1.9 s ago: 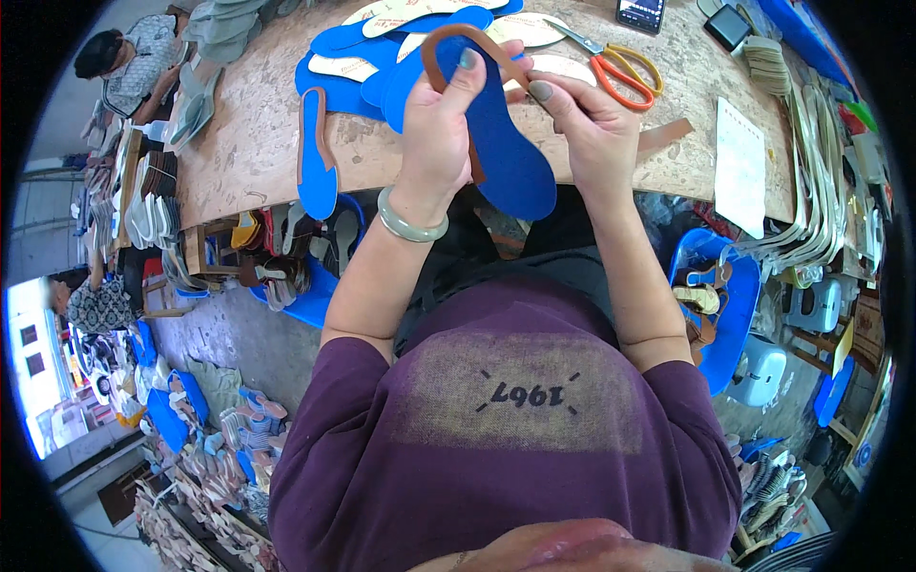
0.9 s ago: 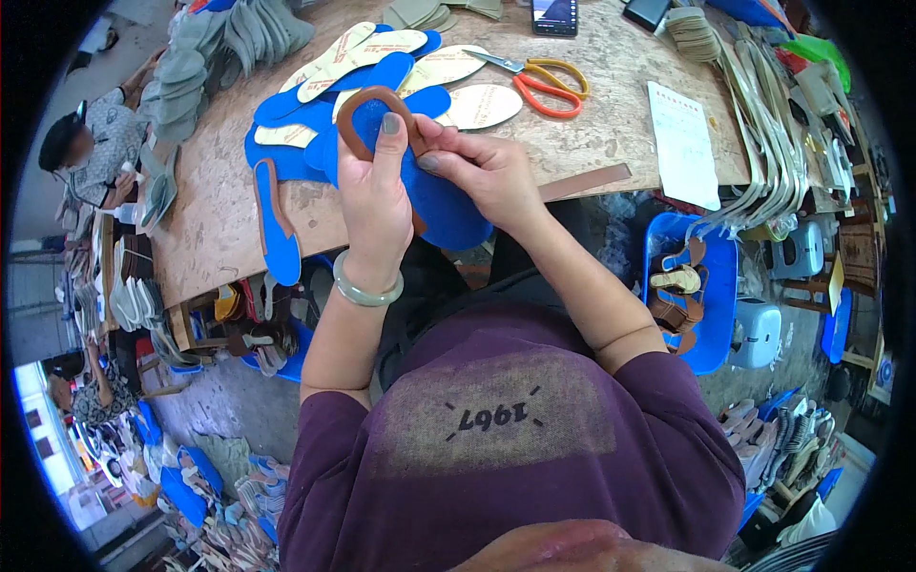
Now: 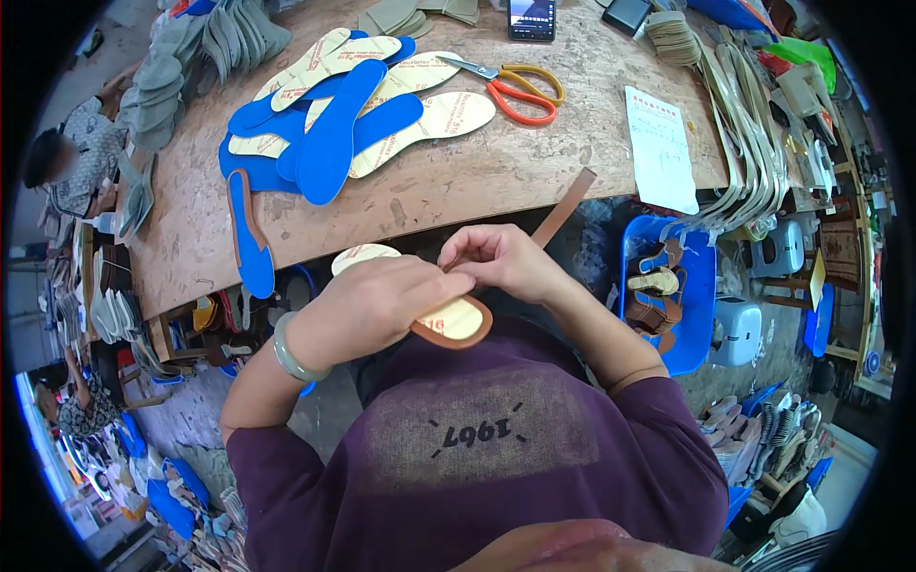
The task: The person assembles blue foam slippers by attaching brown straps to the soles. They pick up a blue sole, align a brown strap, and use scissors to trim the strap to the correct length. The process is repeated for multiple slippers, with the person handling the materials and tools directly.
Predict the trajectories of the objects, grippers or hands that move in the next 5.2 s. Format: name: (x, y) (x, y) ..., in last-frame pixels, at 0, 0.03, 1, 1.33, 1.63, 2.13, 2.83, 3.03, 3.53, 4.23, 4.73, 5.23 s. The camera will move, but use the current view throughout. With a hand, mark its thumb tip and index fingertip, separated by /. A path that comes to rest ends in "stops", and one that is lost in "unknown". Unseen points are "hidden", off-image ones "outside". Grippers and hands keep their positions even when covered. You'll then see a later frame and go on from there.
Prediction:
blue foam insole: (415, 297) (415, 299) (413, 312) (410, 318) (404, 221) (391, 205) (398, 201) (399, 208) (389, 201) (384, 200) (344, 189) (385, 220)
brown edging strap: (541, 237) (541, 237) (455, 281) (485, 281) (480, 232) (425, 180) (415, 171) (416, 181) (431, 176) (422, 189) (404, 197) (444, 205)
left hand: (434, 306)/(466, 280) (435, 311)/(465, 285) (428, 328)/(459, 306) (431, 332)/(455, 306) (443, 221)/(448, 186) (396, 161)/(401, 136) (376, 143)/(387, 129) (382, 143)/(398, 130) (387, 170)/(407, 158) (371, 171)/(385, 161) (393, 203)/(397, 184) (399, 231)/(403, 205)
right hand: (453, 268)/(442, 260) (452, 271)/(441, 262) (470, 254)/(469, 256) (518, 243)/(519, 233) (504, 224)/(490, 194) (447, 175)/(432, 165) (424, 182)/(419, 174) (420, 195)/(416, 184) (436, 166)/(423, 165) (430, 192)/(426, 188) (415, 211)/(410, 204) (449, 191)/(433, 188)

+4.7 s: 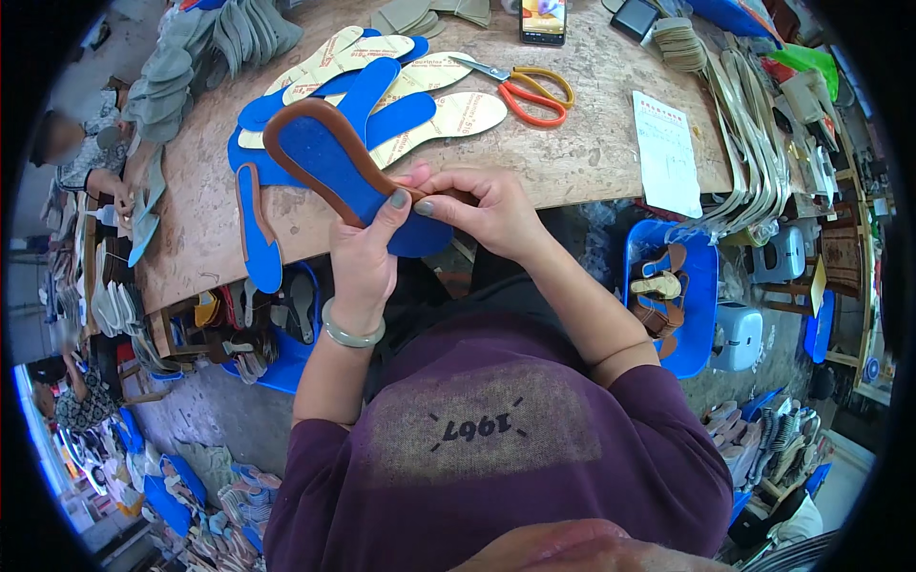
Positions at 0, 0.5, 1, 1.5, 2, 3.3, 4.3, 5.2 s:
blue foam insole: (358, 183) (398, 216) (316, 140) (321, 153) (326, 155) (363, 170) (334, 187) (262, 227)
blue foam insole: (364, 94) (364, 94) (364, 94) (364, 94) (364, 94) (364, 94) (364, 94) (337, 121)
brown edging strap: (415, 194) (455, 203) (447, 149) (449, 141) (441, 148) (483, 144) (474, 142) (474, 147)
orange-handled scissors: (521, 87) (521, 87) (518, 85) (549, 90) (534, 203) (594, 126) stops
left hand: (408, 198)/(412, 179) (413, 227)/(418, 200) (337, 141)/(343, 130) (343, 143)/(357, 142) (367, 166)/(365, 149) (395, 165)/(410, 155) (321, 204)/(350, 186) (332, 177)/(330, 151)
right hand: (429, 207)/(424, 200) (463, 188)/(446, 185) (540, 95)/(537, 69) (579, 100)/(556, 74) (563, 254)/(514, 193) (525, 134)/(522, 126) (457, 145)/(450, 140) (459, 162)/(455, 152)

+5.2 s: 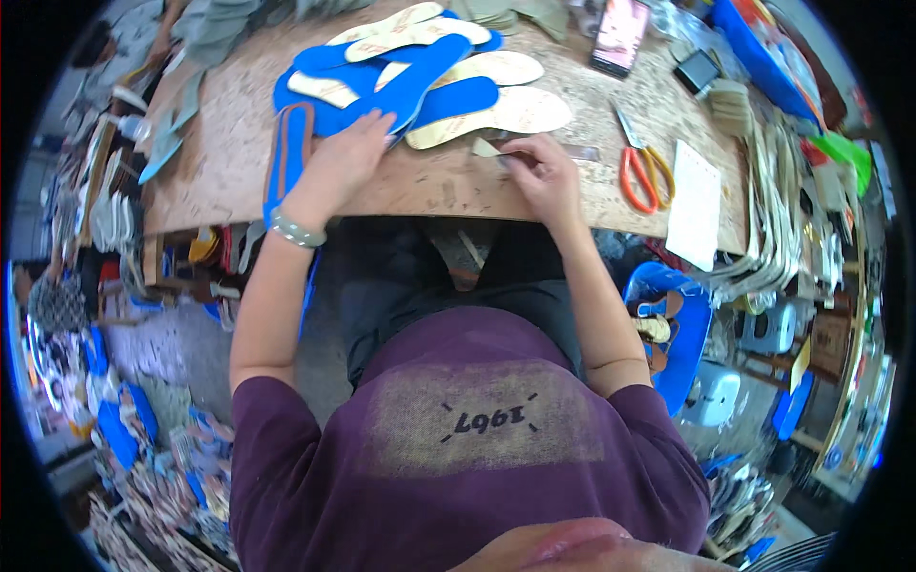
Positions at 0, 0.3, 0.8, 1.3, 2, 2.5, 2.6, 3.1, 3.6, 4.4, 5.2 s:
blue foam insole: (409, 86) (402, 74) (440, 99) (397, 95) (464, 148) (467, 148) (469, 149) (482, 132) (465, 156) (412, 156) (410, 159)
brown edging strap: (527, 152) (445, 179) (471, 168) (502, 177) (523, 173) (519, 179) (520, 180) (519, 187) (501, 179) (461, 176) (460, 178)
left hand: (383, 140)/(387, 114) (355, 105)/(360, 89) (361, 111)/(410, 113) (418, 82)/(431, 64) (456, 109)/(467, 99) (459, 112)/(469, 97) (460, 113)/(468, 96) (474, 91)/(491, 74) (459, 110)/(505, 105) (392, 117)/(437, 88) (414, 128)/(446, 92)
right hand: (511, 162)/(510, 151) (411, 148)/(410, 143) (475, 152)/(473, 140) (542, 128)/(538, 108) (522, 127)/(516, 116) (515, 132)/(509, 127) (515, 133)/(508, 125) (514, 113)/(501, 106) (494, 131)/(481, 125) (475, 181)/(463, 172) (461, 179)/(454, 177)

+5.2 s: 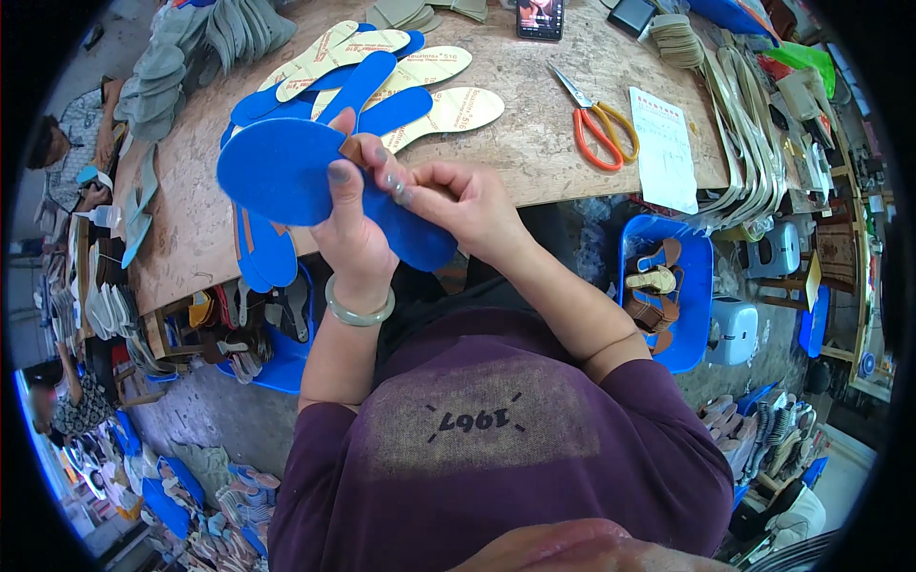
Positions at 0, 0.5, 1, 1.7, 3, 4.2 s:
blue foam insole: (341, 193) (316, 188) (294, 199) (429, 159) (431, 194) (420, 209)
brown edging strap: (401, 193) (387, 185) (393, 212) (463, 158) (395, 101) (360, 123)
left hand: (329, 165)/(355, 117) (327, 160)/(352, 140) (307, 177)/(340, 149) (435, 186)/(442, 163) (404, 128)/(441, 120) (416, 159)/(413, 134)
right hand: (402, 193)/(397, 192) (422, 187)/(410, 181) (408, 224)/(402, 207) (452, 151)/(443, 140) (459, 149)/(454, 135) (434, 185)/(424, 175)

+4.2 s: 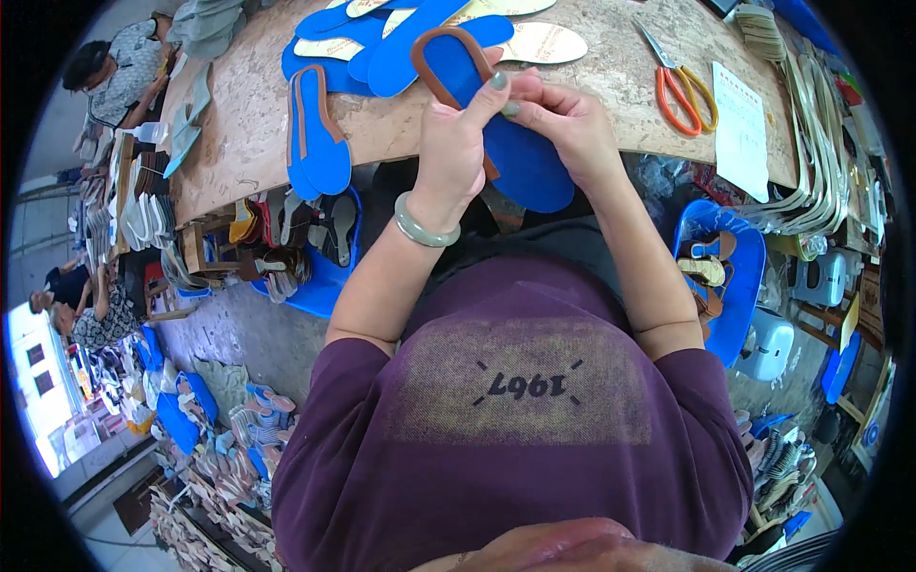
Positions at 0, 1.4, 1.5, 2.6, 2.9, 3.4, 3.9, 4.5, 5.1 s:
blue foam insole: (494, 126) (441, 101) (441, 101) (474, 108) (474, 110) (438, 147) (517, 246) (441, 151) (466, 109)
brown edging strap: (441, 31) (423, 58) (422, 58) (470, 72) (465, 65) (421, 146) (579, 270) (427, 107) (462, 70)
orange-handled scissors: (678, 83) (678, 83) (678, 83) (678, 83) (676, 84) (655, 136) (548, 193) (621, 185) (668, 84)
left hand: (499, 71)/(496, 51) (452, 80)/(472, 71) (451, 80)/(470, 71) (496, 106)/(500, 99) (493, 98)/(502, 95) (495, 128)/(482, 108) (518, 190)/(510, 177) (473, 140)/(485, 137) (508, 138)/(512, 129)
right hand: (512, 104)/(501, 95) (516, 104)/(510, 98) (514, 105)/(509, 99) (559, 93)/(548, 74) (676, 94)/(690, 69) (653, 190)/(648, 128) (536, 278)/(558, 207) (603, 201)/(618, 159) (528, 152)/(515, 152)

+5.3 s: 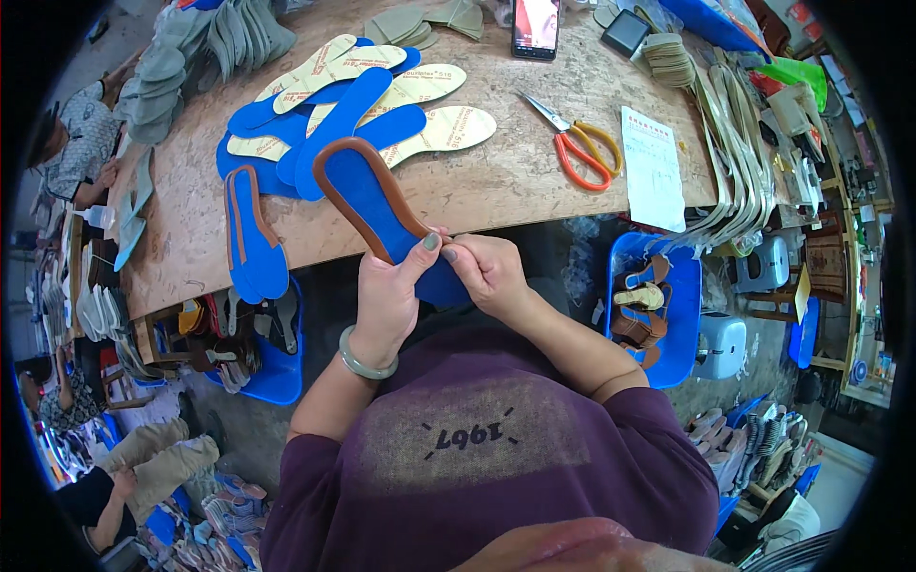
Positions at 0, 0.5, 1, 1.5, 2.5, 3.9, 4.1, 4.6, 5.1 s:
blue foam insole: (389, 226) (422, 217) (264, 232) (252, 238) (214, 250) stops
brown edging strap: (384, 183) (431, 174) (262, 191) (248, 179) (220, 219) stops
beige-backed edging strap: hidden hidden hidden hidden hidden (742, 132) (668, 151) (621, 115) (726, 219)
left hand: (430, 238)/(433, 228) (396, 234)/(453, 229) (251, 226)/(259, 222) (251, 209)/(221, 184) (696, 314)/(733, 288) (540, 417)/(590, 388) (600, 220)/(612, 201) (588, 236)/(597, 222) (549, 208)/(557, 184)
right hand: (445, 251)/(442, 252) (456, 252)/(459, 278) (439, 242)/(420, 241) (456, 257)/(442, 248) (705, 98)/(709, 96) (754, 93)/(754, 81) (671, 144)/(664, 127) (664, 70)/(681, 73) (770, 17)/(764, 6)

